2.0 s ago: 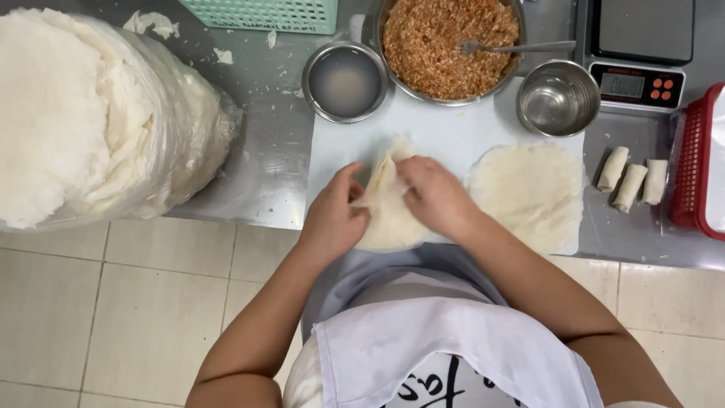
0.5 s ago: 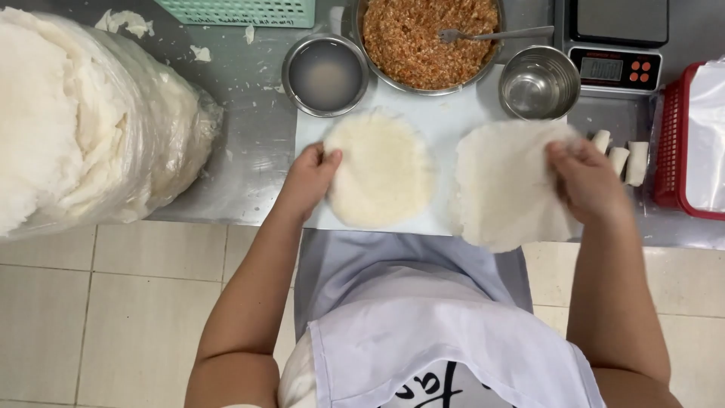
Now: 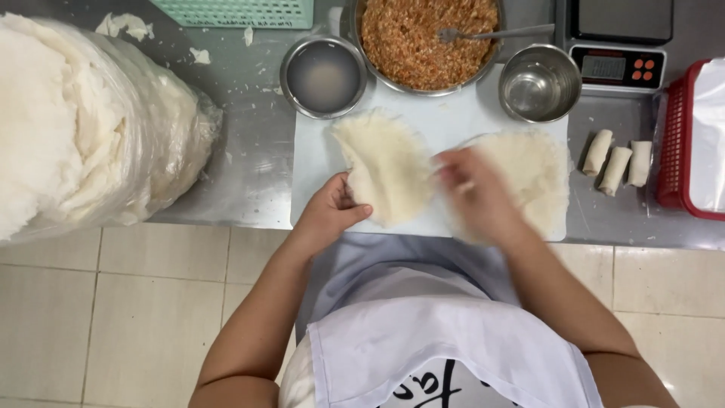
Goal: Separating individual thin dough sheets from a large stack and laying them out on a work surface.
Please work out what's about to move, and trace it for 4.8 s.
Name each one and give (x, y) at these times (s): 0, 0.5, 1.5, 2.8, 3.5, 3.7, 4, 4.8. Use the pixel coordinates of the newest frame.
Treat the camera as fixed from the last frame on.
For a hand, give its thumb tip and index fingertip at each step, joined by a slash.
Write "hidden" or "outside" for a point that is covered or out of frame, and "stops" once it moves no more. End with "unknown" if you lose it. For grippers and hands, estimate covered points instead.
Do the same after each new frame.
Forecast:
small stack of thin dough sheets: (385, 168) (381, 161) (375, 162) (376, 194) (372, 201) (376, 190) (312, 173) (374, 182)
thin round dough sheet: hidden hidden hidden hidden hidden hidden (475, 167) (505, 185)
left hand: (368, 210)/(363, 184) (372, 207)/(368, 180) (361, 209)/(350, 169) (344, 206)/(334, 163) (358, 173)/(349, 156) (350, 161)/(346, 153) (263, 152)/(259, 150) (332, 170)/(334, 166)
right hand: (447, 178)/(447, 155) (390, 198)/(388, 175) (403, 172)/(398, 163) (396, 174)/(383, 162) (380, 175)/(374, 167) (386, 159)/(386, 147) (490, 119)/(493, 125) (557, 154)/(559, 146)

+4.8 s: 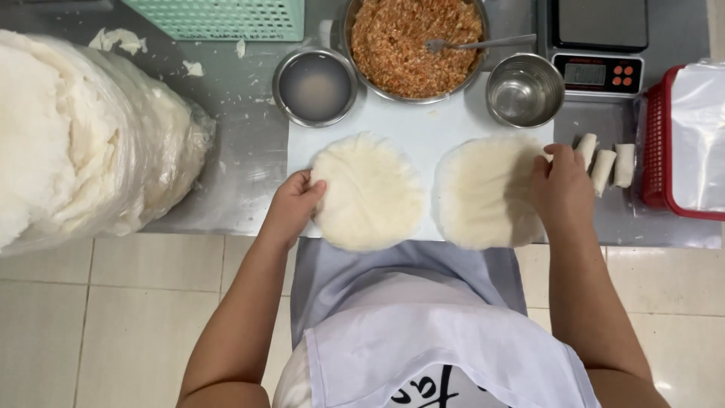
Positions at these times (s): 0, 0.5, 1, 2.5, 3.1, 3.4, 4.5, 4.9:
small stack of thin dough sheets: (366, 193) (382, 183) (309, 191) (372, 178) (368, 178) (373, 183) (378, 193) (361, 189)
thin round dough sheet: hidden (403, 171) (555, 181) (497, 193) stops
left hand: (324, 182)/(326, 178) (363, 179)/(374, 180) (255, 158)/(262, 158) (359, 230)/(348, 194) (343, 229)/(337, 190) (349, 216)/(335, 181) (356, 181)/(353, 173) (317, 163)/(320, 161)
right hand: (542, 161)/(544, 153) (413, 169)/(401, 173) (592, 134)/(574, 132) (366, 220)/(365, 198) (381, 199)/(375, 184) (377, 212)/(370, 203) (379, 186)/(378, 186) (424, 160)/(424, 161)

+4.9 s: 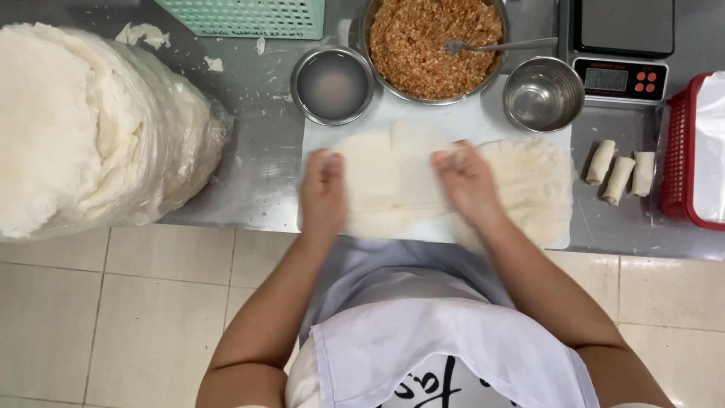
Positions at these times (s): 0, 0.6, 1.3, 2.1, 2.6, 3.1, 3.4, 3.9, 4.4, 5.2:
small stack of thin dough sheets: (374, 184) (386, 173) (393, 177) (390, 167) (394, 168) (396, 168) (394, 166) (383, 168) (389, 184) (384, 197)
thin round dough sheet: (424, 170) (524, 198) (505, 195) stops
left hand: (332, 156)/(335, 155) (352, 124)/(361, 132) (366, 217)/(365, 194) (378, 215)/(370, 187) (375, 227)/(369, 190) (372, 219)/(362, 174) (369, 216)/(362, 172) (393, 219)/(351, 157) (369, 221)/(352, 162) (362, 176)/(351, 144)
right hand: (438, 157)/(439, 158) (569, 159)/(558, 148) (494, 159)/(485, 157) (385, 208)/(388, 190) (389, 214)/(390, 194) (388, 209)/(387, 191) (389, 199)/(387, 179) (388, 197)/(383, 188) (408, 184)/(397, 170) (397, 176)/(393, 164)

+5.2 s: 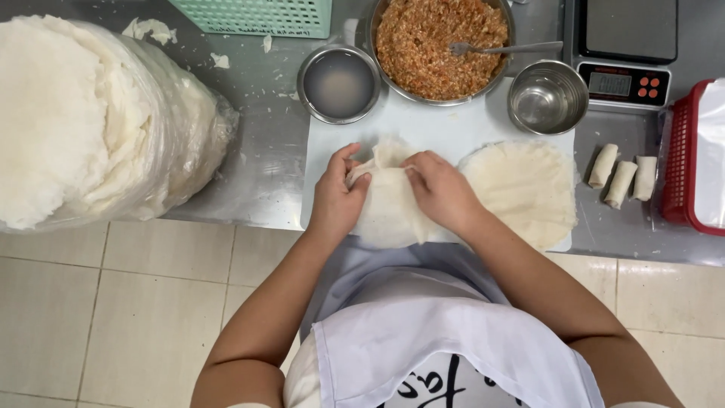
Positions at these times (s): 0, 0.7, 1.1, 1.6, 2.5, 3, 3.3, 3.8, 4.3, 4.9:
small stack of thin dough sheets: (390, 198) (342, 169) (387, 179) (396, 178) (396, 203) (392, 200) (403, 199) (409, 164) (391, 176) (394, 176)
thin round dough sheet: hidden (471, 159) (527, 188) (512, 196) (521, 195) stops
left hand: (368, 177)/(358, 145) (284, 154)/(291, 164) (364, 140)/(377, 138) (369, 212)/(370, 194) (394, 238)/(389, 188) (372, 210)/(359, 179) (386, 192)/(391, 181) (382, 168)/(385, 164) (350, 169)/(325, 155) (384, 179)/(374, 175)
right hand: (403, 178)/(399, 166) (516, 139)/(518, 138) (576, 144)/(564, 133) (533, 155)/(556, 138) (388, 202)/(391, 165) (396, 202)/(394, 190) (395, 193)/(391, 179) (436, 154)/(426, 155) (405, 182)/(402, 172) (432, 175)/(429, 162)

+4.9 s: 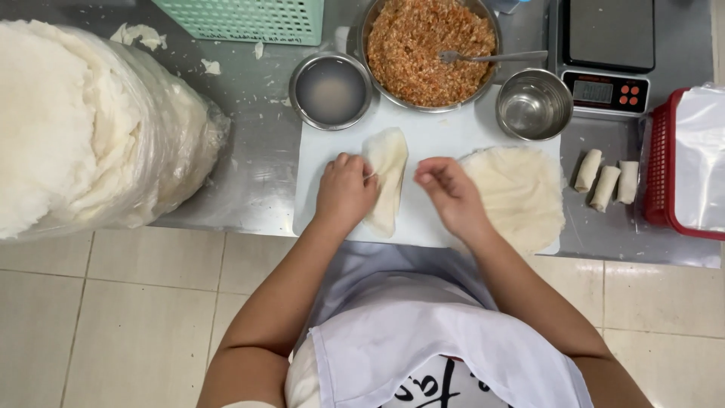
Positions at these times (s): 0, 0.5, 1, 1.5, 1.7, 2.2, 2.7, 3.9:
small stack of thin dough sheets: (385, 179) (421, 200) (392, 163) (387, 164) (392, 164) (388, 177) (370, 154) (546, 152)
thin round dough sheet: hidden hidden hidden hidden hidden hidden (435, 158) (499, 214)
left hand: (375, 182)/(365, 178) (389, 167)/(379, 153) (373, 210)/(361, 189) (382, 218)/(364, 190) (384, 228)/(368, 194) (374, 185)/(375, 176) (325, 141)/(339, 143) (352, 173)/(357, 155)
right hand: (422, 178)/(420, 165) (459, 177)/(468, 143) (390, 205)/(391, 187) (397, 186)/(391, 176) (379, 193)/(381, 164) (392, 188)/(394, 167) (466, 124)/(460, 132) (599, 148)/(607, 150)

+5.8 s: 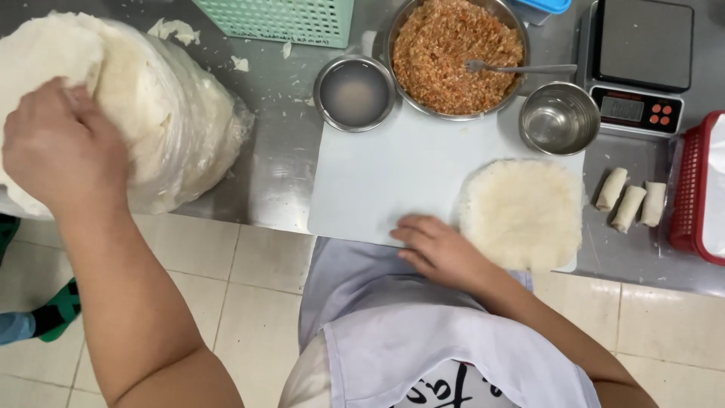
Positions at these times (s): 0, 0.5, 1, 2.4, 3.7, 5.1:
thicker stack of dough sheets: (48, 96) (105, 147) (412, 179) (397, 171) (398, 174) (390, 213)
left hand: (62, 92)/(62, 89) (341, 211)/(334, 172) (361, 195)/(367, 180) (386, 230)/(372, 186) (386, 211)/(364, 190) (365, 206)/(357, 177)
right hand: (406, 249)/(399, 230) (461, 188)/(424, 160) (450, 190)/(466, 150) (392, 225)/(390, 205) (394, 213)/(393, 195) (383, 198)/(383, 193)

